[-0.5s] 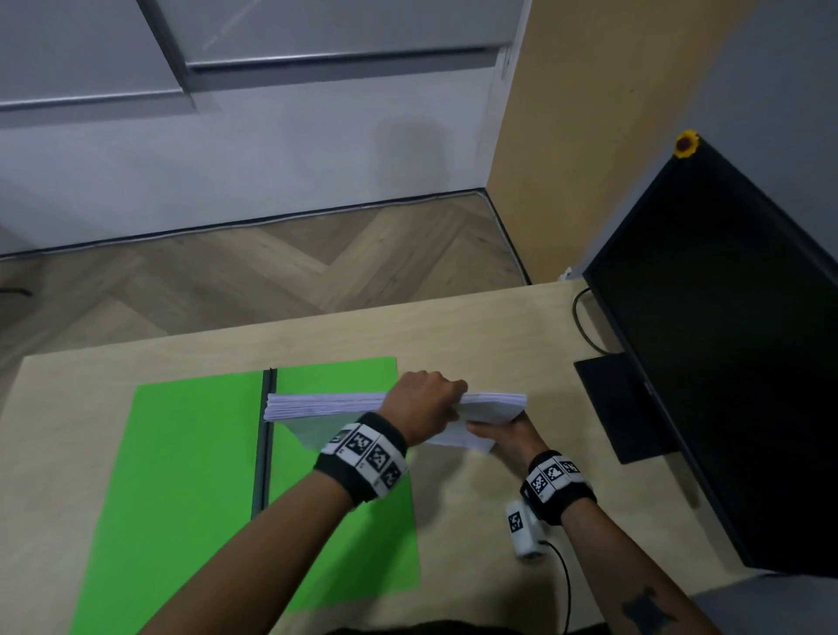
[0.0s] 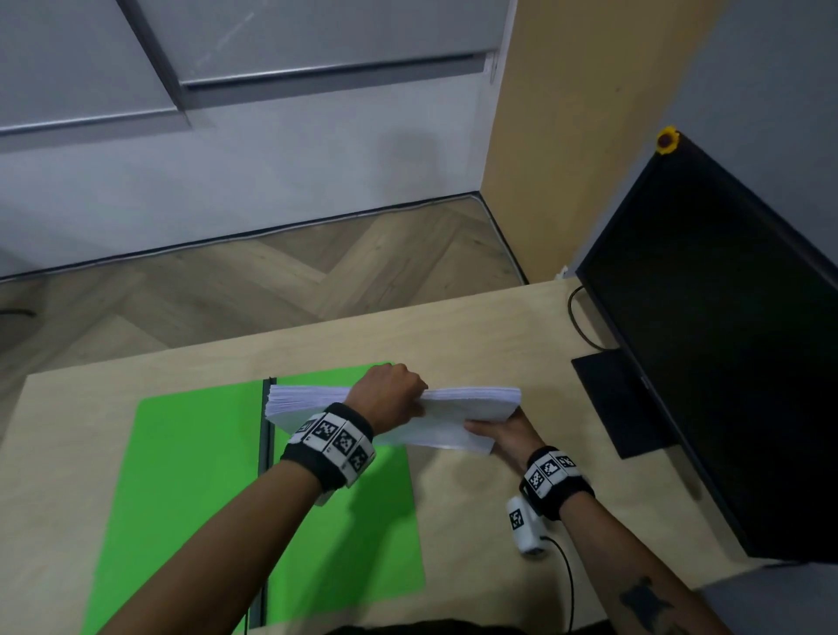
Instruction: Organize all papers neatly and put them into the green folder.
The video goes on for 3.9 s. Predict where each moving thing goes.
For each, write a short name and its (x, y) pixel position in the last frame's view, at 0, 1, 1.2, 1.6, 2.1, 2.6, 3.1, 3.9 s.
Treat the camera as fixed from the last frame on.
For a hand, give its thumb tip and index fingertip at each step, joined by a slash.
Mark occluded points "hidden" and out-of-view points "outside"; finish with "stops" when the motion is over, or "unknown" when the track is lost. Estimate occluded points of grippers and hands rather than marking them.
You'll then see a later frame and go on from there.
stack of white papers: (395, 415) (378, 347) (375, 339) (380, 397) (372, 396) (370, 401) (367, 405) (377, 411)
left hand: (422, 405)/(416, 392) (337, 344)/(328, 347) (334, 356)/(330, 362) (344, 423)/(334, 393) (336, 414)/(321, 372) (316, 415)/(314, 376) (326, 400)/(321, 359) (338, 421)/(322, 384)
right hand: (459, 427)/(469, 406) (419, 350)/(419, 333) (415, 358)/(420, 345) (404, 424)/(420, 397) (408, 416)/(418, 380) (413, 423)/(417, 392) (412, 397)/(410, 360) (410, 405)/(418, 374)

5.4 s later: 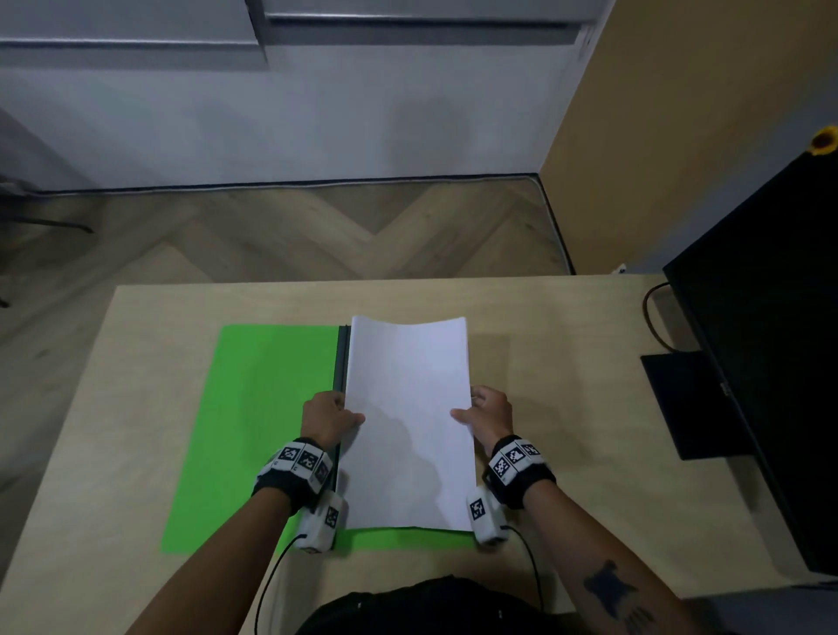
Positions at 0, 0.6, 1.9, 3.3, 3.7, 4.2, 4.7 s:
stack of white papers: (407, 423) (407, 435) (384, 417) (388, 415) (388, 415) (388, 415) hidden
green folder: (334, 432) (334, 432) (334, 432) (321, 428) (300, 440) (367, 420) (391, 418)
left hand: (361, 418)/(340, 417) (362, 434)/(345, 421) (345, 418)/(336, 391) (174, 437)/(166, 432) (205, 411)/(209, 389) (351, 394)/(358, 380) (347, 417)/(324, 394)
right hand: (452, 415)/(456, 405) (455, 429)/(460, 423) (435, 396)/(441, 369) (421, 412)/(434, 379) (419, 404)/(429, 374) (445, 361)/(446, 367) (446, 393)/(443, 377)

